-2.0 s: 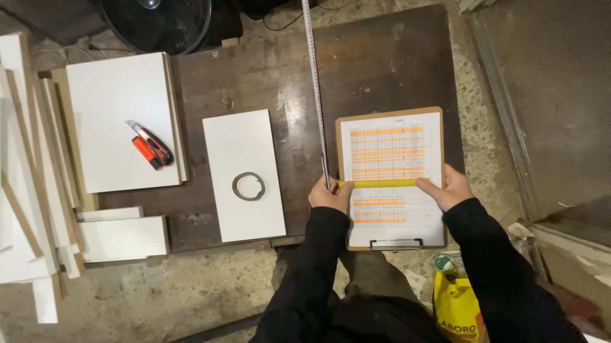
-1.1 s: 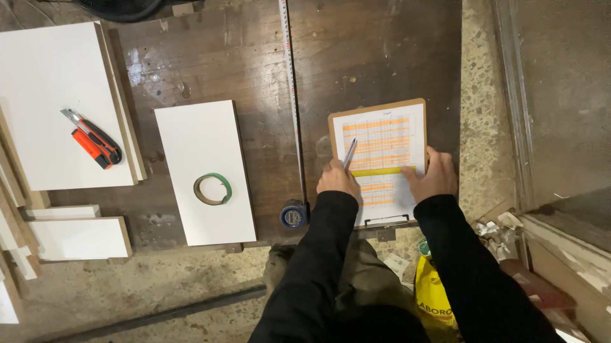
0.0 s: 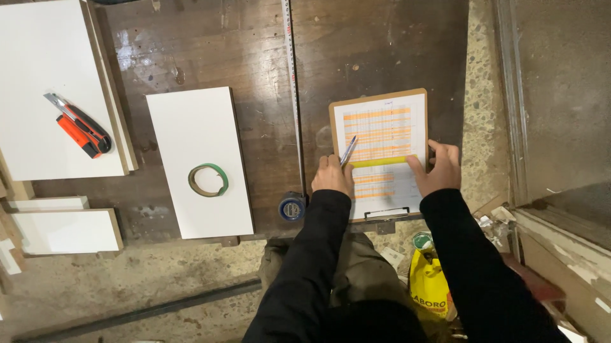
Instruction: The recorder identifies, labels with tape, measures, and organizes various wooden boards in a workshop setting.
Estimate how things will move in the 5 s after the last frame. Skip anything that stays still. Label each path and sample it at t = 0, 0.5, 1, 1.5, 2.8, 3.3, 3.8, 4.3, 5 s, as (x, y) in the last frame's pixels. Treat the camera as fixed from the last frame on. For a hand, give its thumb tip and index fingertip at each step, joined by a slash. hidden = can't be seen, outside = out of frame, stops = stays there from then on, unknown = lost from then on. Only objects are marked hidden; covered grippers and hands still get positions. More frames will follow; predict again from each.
clipboard with orange-highlighted sheet: (380, 155) (368, 168) stops
blue ballpoint pen: (348, 152) (334, 215) (241, 219) (218, 193) (238, 189) (238, 317) outside outside outside
green tape roll: (207, 180) (207, 180) (207, 180) (220, 164) (250, 147) (223, 259) (259, 304) (264, 312) outside
white rectangular board: (200, 163) (200, 163) (202, 169) (215, 163) (224, 178) (198, 188) stops
left hand: (351, 167)/(337, 165) (337, 236)/(331, 227) (186, 239)/(166, 237) (193, 237)/(181, 227) (200, 238)/(192, 234) (213, 289)/(194, 243) (238, 304)/(241, 274) outside/(236, 297) outside/(220, 328)
right hand: (408, 160)/(430, 143) (329, 228)/(323, 211) (224, 208)/(237, 199) (209, 194)/(218, 181) (242, 166)/(238, 164) (217, 290)/(227, 301) outside outside outside

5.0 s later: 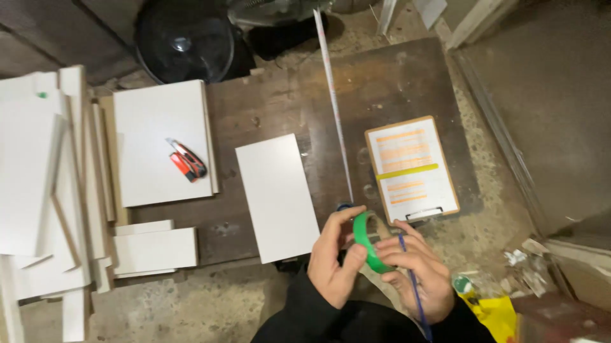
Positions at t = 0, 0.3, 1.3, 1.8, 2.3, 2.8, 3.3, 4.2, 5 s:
blue ballpoint pen: (414, 286) (409, 295) (394, 336) (398, 337) (382, 326) (368, 323) (364, 319) (363, 315) (363, 326)
green tape roll: (374, 242) (361, 248) (342, 291) (354, 299) (364, 292) (357, 283) (349, 273) (350, 265) (344, 261)
left hand: (367, 246)/(357, 211) (377, 293)/(343, 226) outside/(321, 342) outside outside (320, 341)/outside (310, 317)/(300, 318) (314, 300)/(299, 293) (303, 288)/(292, 281)
right hand: (381, 276)/(386, 259) (368, 280)/(376, 264) (352, 303)/(358, 302) (352, 308)/(363, 300) (360, 300)/(364, 295) (357, 306)/(347, 292) (352, 297)/(338, 279) (357, 296)/(334, 274) (356, 302)/(339, 291)

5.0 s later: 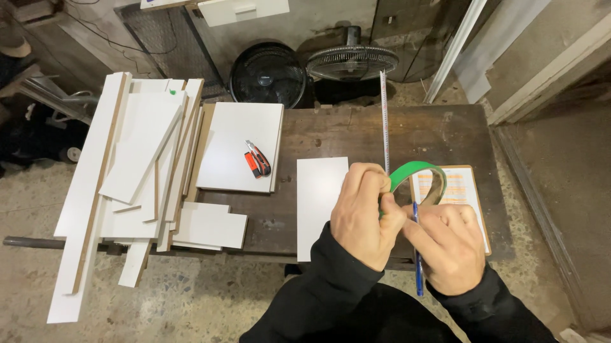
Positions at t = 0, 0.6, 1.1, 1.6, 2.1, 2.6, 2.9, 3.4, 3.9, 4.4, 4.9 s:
blue ballpoint pen: (417, 250) (421, 241) (419, 243) (437, 232) (423, 231) (427, 233) (437, 222) (458, 215) (478, 211) (490, 225) (493, 234)
green tape roll: (416, 188) (424, 182) (421, 183) (431, 171) (425, 170) (424, 170) (427, 163) (425, 160) (430, 162) (418, 175) (410, 198)
small scrap of green tape: hidden hidden hidden hidden hidden hidden (385, 189) (371, 189) hidden hidden hidden
left hand: (387, 199)/(384, 189) (397, 194)/(387, 182) (391, 191)/(389, 180) (391, 183)/(387, 175) (392, 177)/(388, 168) (390, 184)/(389, 171) (382, 190)/(377, 183) (358, 178)/(368, 173) (350, 140)/(343, 165) (356, 157)/(370, 126) (404, 187)/(415, 164)
right hand: (412, 236)/(404, 219) (415, 228)/(400, 202) (414, 234)/(404, 215) (428, 220)/(416, 192) (416, 219)/(401, 192) (421, 219)/(403, 191) (428, 215)/(417, 180) (420, 195)/(423, 175) (431, 194)/(432, 171) (431, 212)/(425, 169) (432, 225)/(416, 180)

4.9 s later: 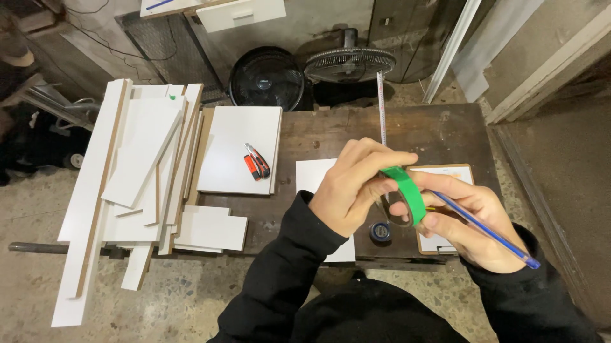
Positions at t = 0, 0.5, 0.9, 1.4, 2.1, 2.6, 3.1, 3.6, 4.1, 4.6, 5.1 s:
blue ballpoint pen: (485, 230) (458, 237) (458, 238) (454, 241) (461, 256) (449, 267) (462, 256) (448, 247) (449, 237) (447, 231) (449, 228)
green tape roll: (402, 195) (398, 184) (410, 182) (406, 195) (406, 205) (424, 197) (414, 230) (401, 240) (400, 234) (403, 225) (405, 222)
left hand: (395, 185)/(404, 162) (350, 154)/(351, 144) (337, 167)/(343, 156) (389, 203)/(410, 164) (398, 227)/(395, 205) (425, 236)/(407, 215) (403, 250)/(402, 232) (400, 253)/(404, 240) (405, 241)/(396, 224) (407, 230)/(392, 214) (408, 224)/(391, 218)
right hand: (425, 222)/(409, 179) (409, 222)/(417, 192) (409, 219)/(418, 188) (404, 228)/(411, 193) (411, 235)/(427, 215) (407, 232)/(420, 224) (420, 246)/(425, 214) (413, 237)/(401, 212) (413, 224)/(404, 203) (411, 216)/(403, 196) (411, 211)/(404, 191)

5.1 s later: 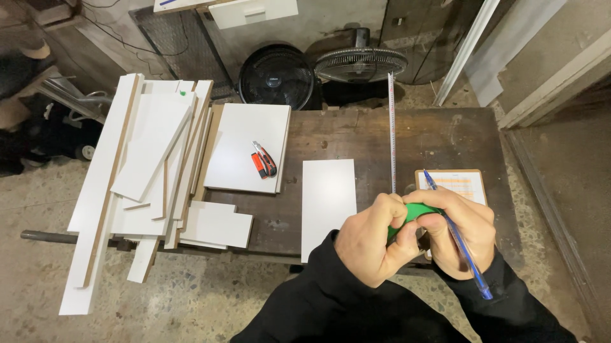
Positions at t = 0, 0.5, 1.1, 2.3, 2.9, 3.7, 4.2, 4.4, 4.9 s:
blue ballpoint pen: (457, 234) (456, 233) (457, 231) (440, 228) (435, 266) (411, 235) (415, 236) (415, 233) (399, 209)
green tape roll: (412, 227) (409, 225) (412, 241) (414, 254) (394, 230) (391, 215) (394, 219) (394, 220) (390, 186)
strip of green tape: hidden hidden hidden hidden (361, 223) (344, 210) (346, 214) (348, 216) (303, 179)
left hand: (416, 229)/(398, 221) (414, 231)/(404, 215) (390, 230)/(395, 219) (375, 256)/(371, 245) (338, 217)/(333, 214) (319, 197)/(311, 201) (319, 201)/(312, 205) (321, 207)/(314, 210) (259, 179)/(256, 183)
right hand: (419, 216)/(412, 194) (417, 215)/(410, 198) (414, 214)/(400, 206) (389, 226)/(373, 235) (391, 248)/(397, 251) (370, 221)/(386, 236) (375, 219)/(382, 227) (375, 218)/(382, 229) (379, 187)/(387, 194)

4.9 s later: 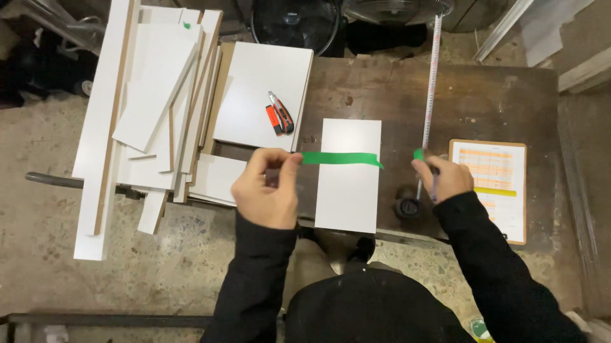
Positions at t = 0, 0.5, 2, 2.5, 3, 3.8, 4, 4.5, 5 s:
blue ballpoint pen: (434, 189) (399, 158) (361, 132) (367, 125) (356, 149) (367, 176) stops
green tape roll: (421, 158) (398, 138) stops
white rectangular board: (348, 175) (348, 175) (352, 180) (353, 179) (362, 180) (356, 176) stops
strip of green tape: (341, 158) (349, 149) (346, 126) (349, 126) (348, 132) stops
left hand: (289, 157)/(284, 161) (329, 144)/(324, 149) (333, 124)/(327, 128) (336, 125)/(323, 129) (331, 141)/(324, 148) (326, 162)/(322, 150) (322, 164)/(318, 156) stops
right hand: (415, 163)/(422, 170) (374, 145)/(371, 151) (357, 123)/(364, 128) (357, 120)/(377, 123) (352, 143)/(362, 129) (363, 168)/(368, 157) stops

